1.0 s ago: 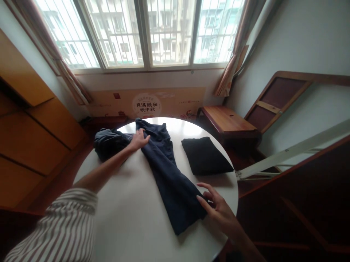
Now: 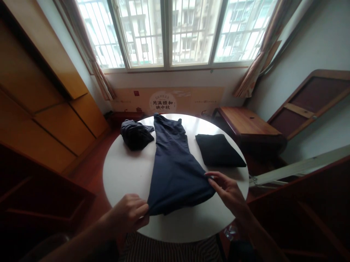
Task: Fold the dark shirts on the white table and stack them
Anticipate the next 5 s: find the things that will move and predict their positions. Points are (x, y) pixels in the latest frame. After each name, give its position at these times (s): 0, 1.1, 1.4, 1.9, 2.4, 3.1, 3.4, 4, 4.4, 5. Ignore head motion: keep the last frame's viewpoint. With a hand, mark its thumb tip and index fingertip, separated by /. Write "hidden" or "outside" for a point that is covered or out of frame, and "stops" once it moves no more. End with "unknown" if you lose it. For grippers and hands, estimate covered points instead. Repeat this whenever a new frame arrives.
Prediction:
navy blue shirt: (175, 164) (168, 169) (170, 165) (170, 165) (173, 167) (170, 157) (174, 161) (173, 163) (170, 159) (171, 159)
left hand: (145, 210)/(141, 218) (186, 222)/(191, 221) (192, 228)/(196, 224) (197, 236)/(197, 228) unknown
right hand: (207, 179)/(204, 175) (180, 145)/(180, 139) (179, 127)/(180, 126) (176, 117)/(178, 118) (178, 120)/(181, 119) (161, 126)/(162, 122) (156, 124)/(156, 121) (158, 123)/(160, 120) (180, 127)/(181, 127) (172, 125)/(175, 121)

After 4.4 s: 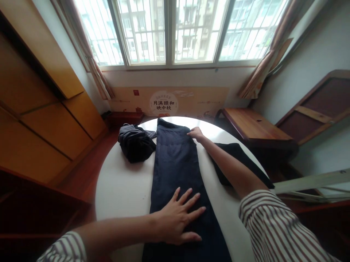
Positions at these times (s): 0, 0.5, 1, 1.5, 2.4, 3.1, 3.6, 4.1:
navy blue shirt: (178, 175) (178, 175) (179, 177) (179, 191) (179, 192) (181, 191) (185, 181) hidden
left hand: (201, 241)/(206, 207) (203, 251)/(209, 212) (190, 244)/(203, 237) (160, 156)/(156, 152) (165, 163)/(163, 155) (157, 162)/(155, 153) (151, 112)/(140, 101) (164, 192)/(165, 175)
right hand: (186, 134)/(188, 133) (178, 131)/(181, 126) (179, 130)/(181, 123) (191, 150)/(195, 149) (188, 164)/(189, 162) (207, 158)/(204, 156) (230, 117)/(219, 110) unknown

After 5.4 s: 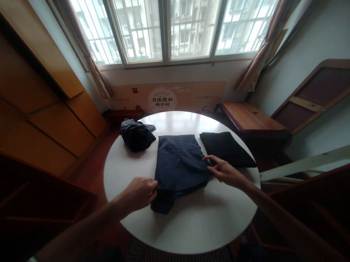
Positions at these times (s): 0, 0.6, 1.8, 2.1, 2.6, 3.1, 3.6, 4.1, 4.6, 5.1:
navy blue shirt: (180, 167) (180, 168) (175, 134) (171, 117) (181, 178) (179, 175) (182, 178) (182, 177) (181, 175) (181, 174)
left hand: (155, 189)/(152, 193) (154, 193)/(157, 193) (162, 110)/(160, 108) (156, 118)/(158, 113) (156, 160)/(155, 160) (169, 140)/(166, 135) (171, 145)/(173, 139) (166, 142)/(169, 136) (160, 156)/(155, 149) (149, 185)/(164, 178)
right hand: (206, 168)/(202, 161) (203, 170)/(201, 166) (194, 112)/(192, 109) (210, 119)/(200, 116) (217, 198)/(202, 193) (185, 181)/(180, 167) (176, 164)/(174, 152) (187, 150)/(191, 143) (195, 156)/(198, 150) (208, 185)/(198, 180)

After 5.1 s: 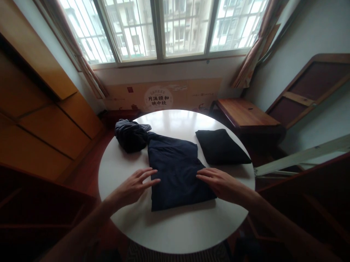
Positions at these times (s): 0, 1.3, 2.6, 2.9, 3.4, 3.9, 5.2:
navy blue shirt: (177, 173) (173, 157) (171, 155) (168, 159) (181, 176) (179, 178) (172, 133)
left hand: (144, 186)/(159, 179) (154, 144)/(154, 147) (157, 168)/(165, 163) (153, 131)/(152, 123) (158, 145)/(157, 144) (177, 149)/(180, 141) (180, 150)/(191, 141)
right hand: (204, 184)/(194, 179) (185, 143)/(187, 141) (177, 174)/(170, 157) (174, 152)/(168, 143) (186, 172)/(188, 158) (182, 190)/(184, 169) (206, 153)/(198, 156)

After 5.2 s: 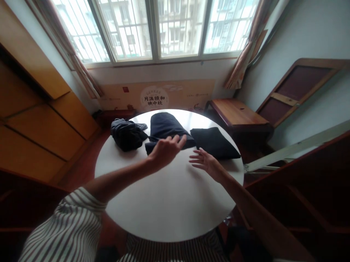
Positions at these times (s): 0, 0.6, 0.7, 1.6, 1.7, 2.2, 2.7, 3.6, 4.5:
navy blue shirt: (167, 131) (175, 168) (175, 167) (176, 162) (175, 162) (172, 149) (173, 149) (199, 134) (213, 140)
left hand: (175, 147)/(185, 138) (186, 193)/(189, 181) (188, 190)/(188, 182) (180, 200)/(182, 173) (175, 189)/(182, 173) (179, 177)/(176, 161) (163, 142)/(159, 137) (189, 148)/(189, 148) (210, 141)/(201, 143)
right hand: (199, 149)/(192, 152) (163, 151)/(163, 143) (163, 145)/(163, 139) (176, 145)/(181, 141) (177, 146)/(180, 137) (168, 145)/(168, 137) (177, 138)/(182, 135) (209, 121)/(211, 112) (214, 126)/(214, 121)

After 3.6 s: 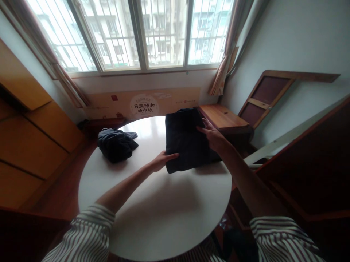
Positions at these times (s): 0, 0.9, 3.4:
navy blue shirt: (187, 140) (203, 144) (208, 136)
left hand: (179, 154)/(179, 154) (198, 146)/(191, 148) (205, 159)/(203, 148)
right hand: (196, 127)/(197, 118) (202, 131)/(202, 125) (208, 132)/(216, 126)

